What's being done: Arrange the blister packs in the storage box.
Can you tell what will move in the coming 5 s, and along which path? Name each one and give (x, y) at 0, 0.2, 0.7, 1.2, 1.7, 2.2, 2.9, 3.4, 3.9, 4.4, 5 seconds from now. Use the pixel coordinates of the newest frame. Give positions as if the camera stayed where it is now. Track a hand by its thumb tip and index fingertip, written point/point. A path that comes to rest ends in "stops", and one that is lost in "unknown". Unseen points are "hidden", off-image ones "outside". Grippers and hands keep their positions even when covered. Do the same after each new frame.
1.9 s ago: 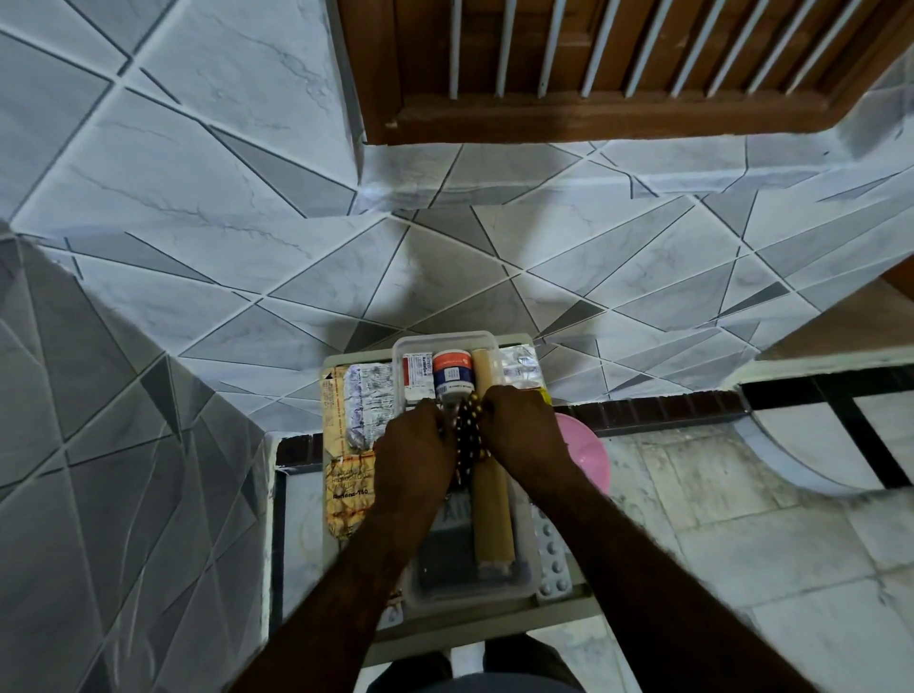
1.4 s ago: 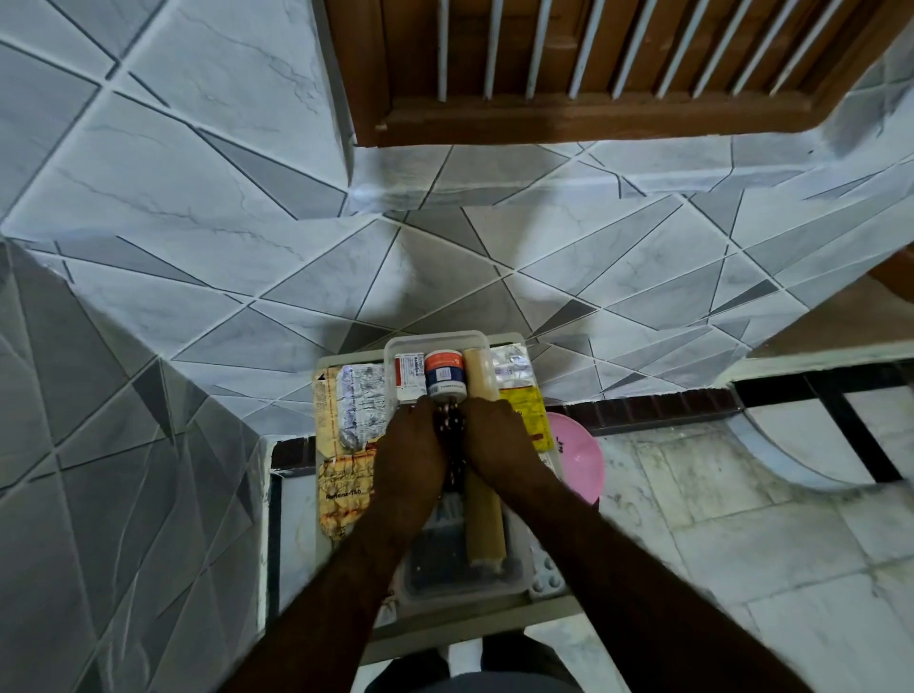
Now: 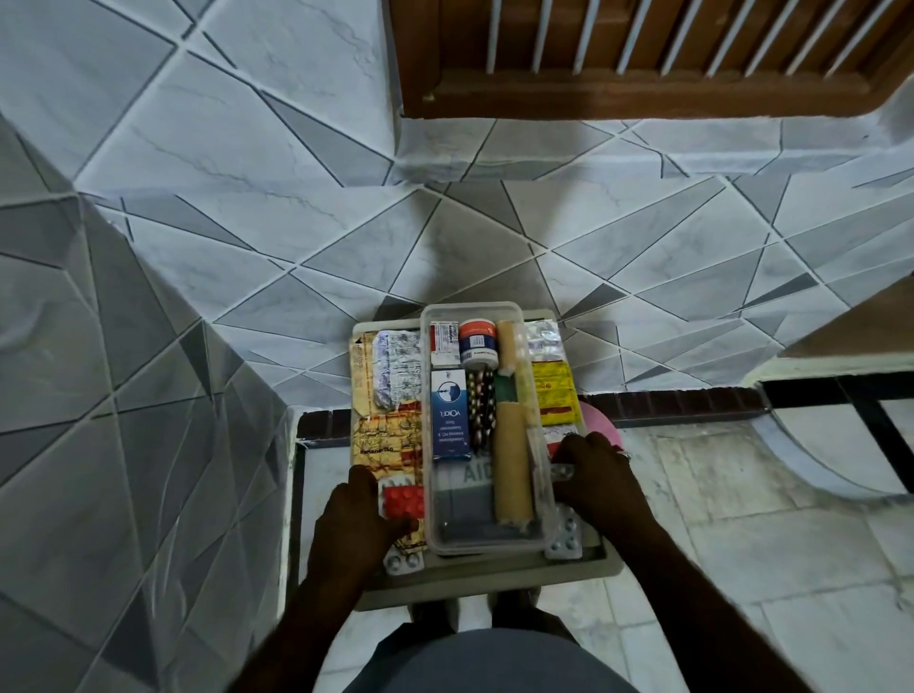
small gold and silver blister packs: (406, 547) (406, 547) (384, 506) (387, 472) (464, 479) (474, 508) (482, 495) stops
silver round-pill blister packs: (566, 523) (568, 495) (591, 444) (502, 480) (474, 517) (468, 477) (463, 490) stops
red blister pack: (404, 502) (404, 502) (404, 502) (404, 502) (404, 502) (404, 502) (404, 502) (404, 502) (413, 492) (415, 456) (447, 508)
purple blister pack: hidden hidden (576, 486) (576, 486) (576, 486) (576, 486) (576, 486) (576, 486) (567, 479) (575, 439) (476, 509)
left hand: (421, 525)/(383, 485) (416, 516)/(387, 483) (382, 482)/(376, 483) (379, 449)/(380, 446) (445, 473)/(440, 468) (454, 470)/(455, 454) (440, 441)/(442, 425) (397, 469)/(388, 490) (402, 488)/(399, 484) (391, 439)/(397, 426) (455, 468)/(464, 455)
right hand: (546, 493)/(555, 462) (553, 480)/(564, 454) (580, 423)/(596, 399) (488, 457)/(503, 425) (493, 447)/(494, 455) (473, 465)/(468, 448) (476, 452)/(474, 447) (588, 458)/(595, 452) (559, 496)/(573, 461) (592, 420)/(595, 419) (503, 489)/(498, 482)

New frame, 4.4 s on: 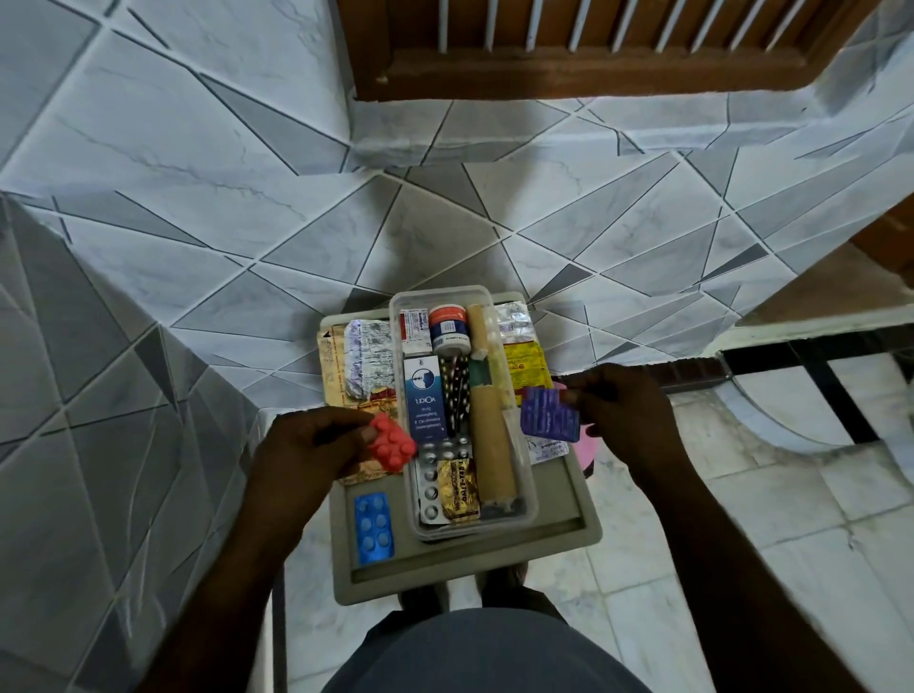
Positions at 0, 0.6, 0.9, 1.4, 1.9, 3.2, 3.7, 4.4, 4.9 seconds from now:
red blister pack: (391, 443) (429, 494) (433, 501) (433, 501) (433, 501) hidden hidden hidden hidden
purple blister pack: (550, 414) (458, 493) (463, 495) (463, 495) (463, 495) hidden hidden hidden hidden
blue blister pack: (373, 527) (373, 527) (373, 527) (377, 526) (377, 527) (444, 490) stops
white blister pack with red stripe: (546, 446) (546, 446) (542, 438) (539, 429) (542, 431) (482, 481) (490, 483) stops
yellow blister pack: (527, 367) (527, 367) (527, 367) (527, 367) (527, 367) (527, 367) (527, 367) (528, 370) (542, 351)
left hand: (367, 429)/(372, 416) (434, 454)/(442, 440) (417, 442)/(420, 434) (380, 507)/(356, 494) (397, 520)/(364, 496) (433, 465)/(432, 449) (333, 401)/(335, 398) (363, 379)/(363, 390) (336, 393)/(333, 391)
right hand: (566, 396)/(568, 394) (483, 470)/(478, 464) (520, 438)/(510, 433) (538, 433)/(562, 423) (534, 440)/(557, 427) (498, 468)/(483, 457) (541, 376)/(541, 373) (534, 381)/(538, 374) (568, 358)/(568, 351)

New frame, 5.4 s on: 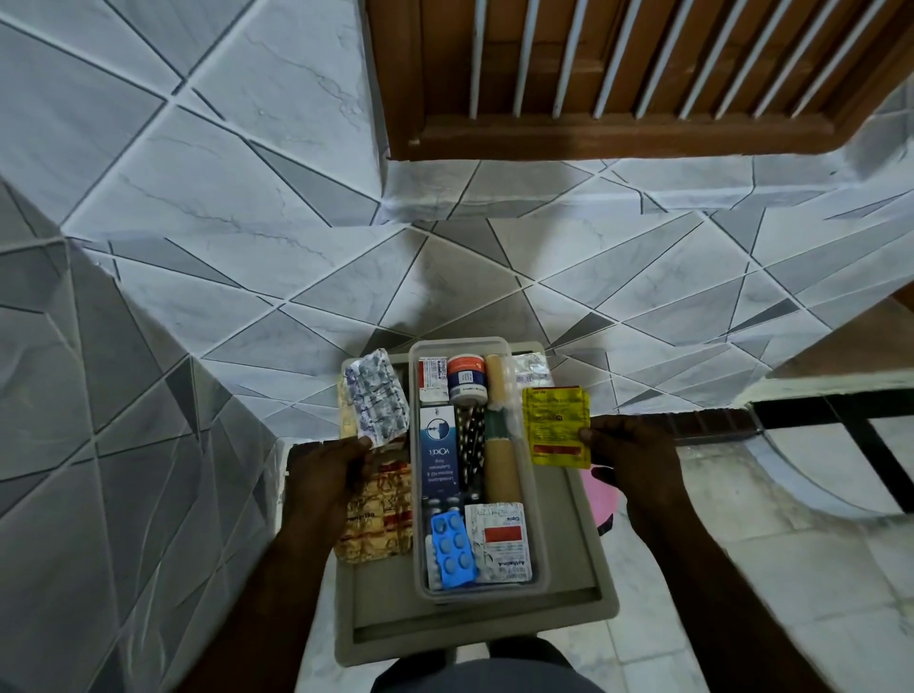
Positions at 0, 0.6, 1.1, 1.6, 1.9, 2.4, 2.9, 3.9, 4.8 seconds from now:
large silver printed blister pack: (376, 399) (419, 441) (450, 512) (447, 529) (449, 534) (448, 529) (432, 499) stops
yellow blister pack: (557, 426) (558, 438) (520, 479) (496, 529) (504, 538) (488, 538) (501, 540) stops
crinkled orange-gold blister pack: (376, 513) (376, 513) (376, 513) (376, 513) (376, 513) (376, 513) (376, 513) (344, 498) (452, 517)
silver-white blister pack: (527, 376) (527, 376) (527, 376) (527, 376) (527, 376) (527, 376) (535, 397) (563, 378) (500, 430)
left hand: (369, 440)/(371, 450) (387, 487)/(382, 479) (425, 540)/(413, 531) (457, 559)/(445, 537) (450, 558)/(438, 481) (449, 561)/(443, 470) (358, 457)/(342, 443) (303, 500)/(307, 488) (405, 511)/(412, 496)
right hand: (585, 435)/(583, 427) (583, 456)/(583, 447) (556, 488)/(565, 466) (524, 537)/(516, 525) (528, 548)/(520, 521) (507, 551)/(489, 508) (552, 423)/(561, 417) (589, 403)/(588, 402) (530, 443)/(533, 435)

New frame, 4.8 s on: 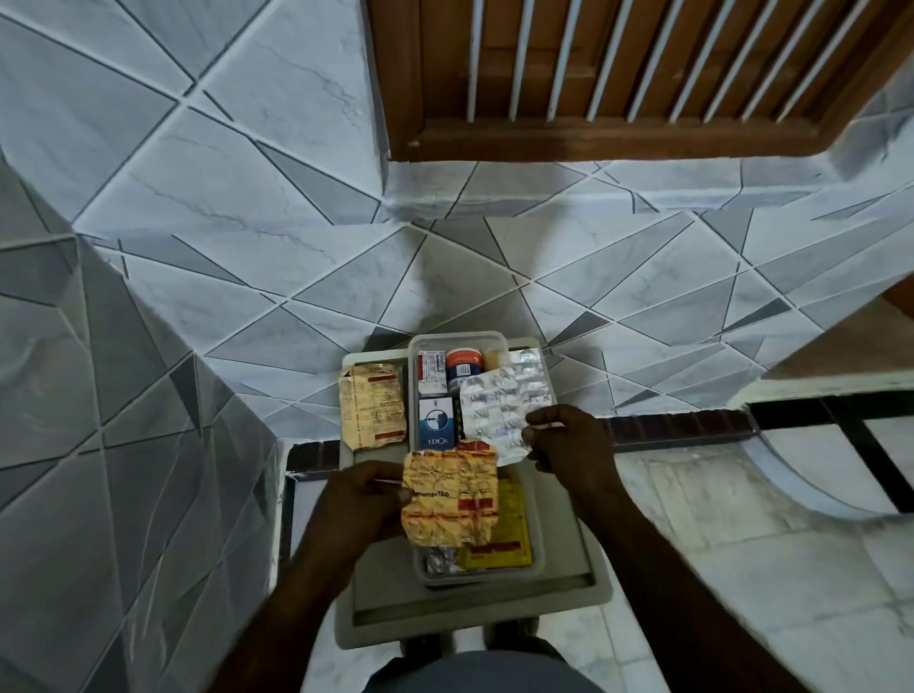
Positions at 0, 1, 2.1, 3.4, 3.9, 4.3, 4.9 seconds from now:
crinkled orange-gold blister pack: (450, 497) (481, 526) (488, 502) stops
silver-white blister pack: (496, 414) (481, 433) (488, 411) stops
flat tan-gold blister pack: (373, 406) (373, 406) (373, 402) (355, 358) (449, 385) (454, 381) (457, 378)
silver blister pack with purple print: (530, 376) (530, 376) (525, 373) (535, 341) (509, 352) (474, 457) (455, 494)
left hand: (404, 495)/(411, 481) (471, 541)/(450, 486) (343, 406)/(338, 406) (321, 380)/(327, 369) (423, 395)/(419, 389) (426, 394)/(420, 381) (468, 431)/(461, 381)
right hand: (526, 431)/(528, 423) (512, 444)/(512, 422) (532, 388)/(542, 376) (549, 369)/(555, 365) (539, 385)/(543, 379) (498, 504)/(511, 467) (471, 530)/(470, 467)

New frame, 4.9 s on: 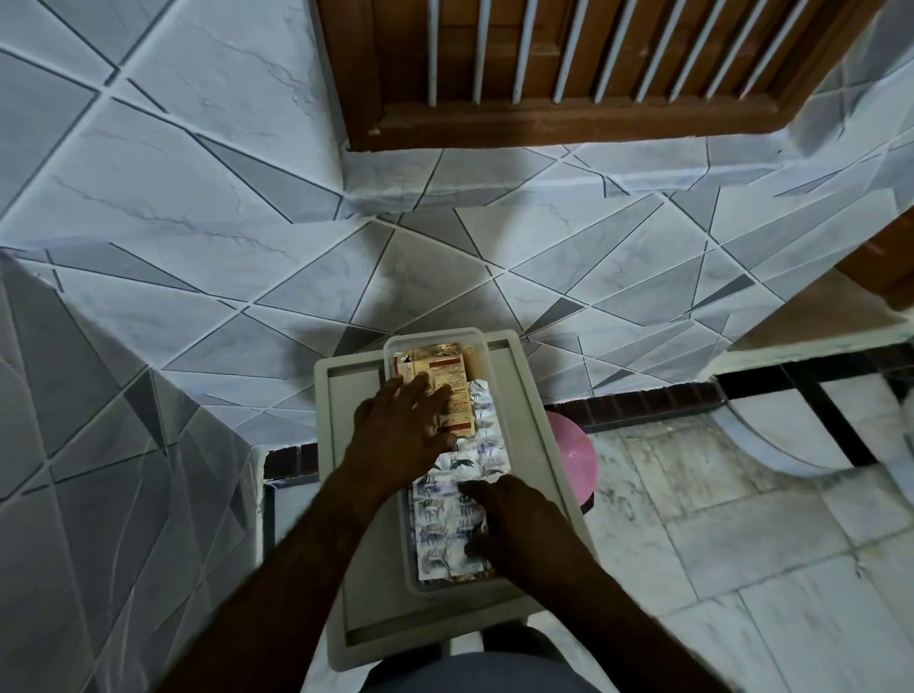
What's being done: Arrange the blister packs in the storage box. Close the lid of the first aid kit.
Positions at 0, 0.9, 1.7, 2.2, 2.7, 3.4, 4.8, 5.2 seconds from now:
flat tan-gold blister pack: (438, 386) (424, 401) (424, 401) (424, 401) (424, 401) hidden hidden hidden
silver blister pack with purple print: (448, 526) (436, 547) (436, 547) (436, 547) (436, 547) (436, 547) hidden hidden
dark first aid lid with green label: hidden hidden hidden (526, 453) (586, 411) (480, 453) (458, 460) (455, 456)
left hand: (453, 434)/(441, 382) (410, 461)/(416, 464) (412, 479)/(426, 484) (400, 483)/(420, 475) (393, 480)/(411, 477) (407, 472)/(423, 470) (415, 513)/(402, 506) (438, 603)/(412, 569)
right hand: (462, 538)/(457, 472) (523, 466)/(510, 465) (502, 461)/(491, 468) (562, 437)/(551, 442) (643, 397)/(637, 394) (539, 433)/(524, 423) (518, 464)/(512, 466) (525, 570)/(531, 547)

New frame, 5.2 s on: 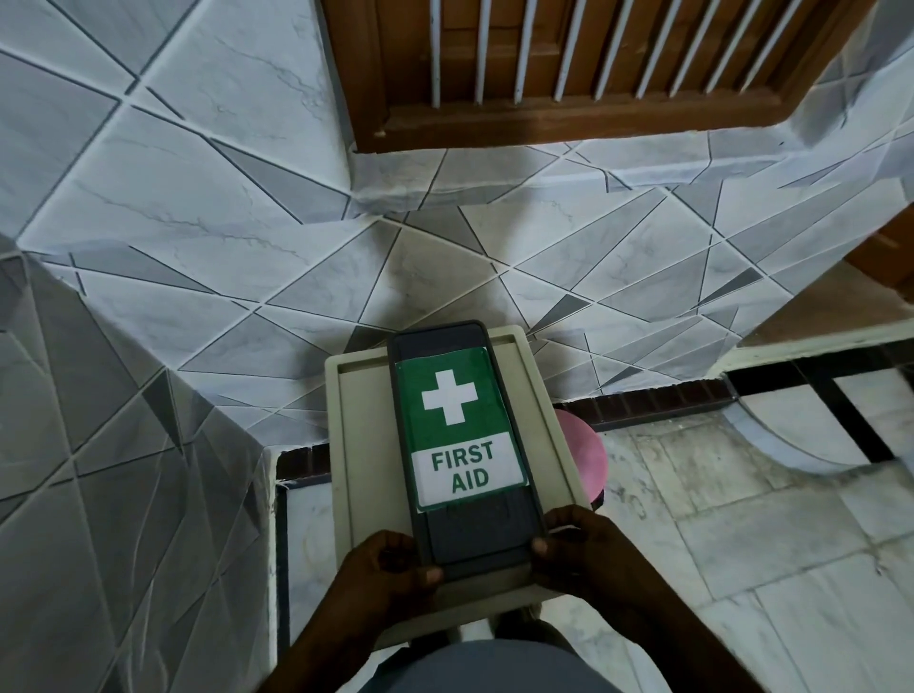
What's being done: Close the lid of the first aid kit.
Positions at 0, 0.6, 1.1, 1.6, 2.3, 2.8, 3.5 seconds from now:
left hand: (448, 587)/(422, 557) (466, 581)/(423, 553) (436, 506)/(419, 498) (412, 478)/(412, 476) (401, 387)/(402, 393) (395, 348)/(399, 355) (398, 318)/(396, 329)
right hand: (533, 555)/(539, 534) (512, 567)/(531, 531) (519, 480)/(523, 491) (513, 455)/(516, 463) (496, 370)/(497, 383) (482, 339)/(488, 351) (467, 302)/(476, 319)

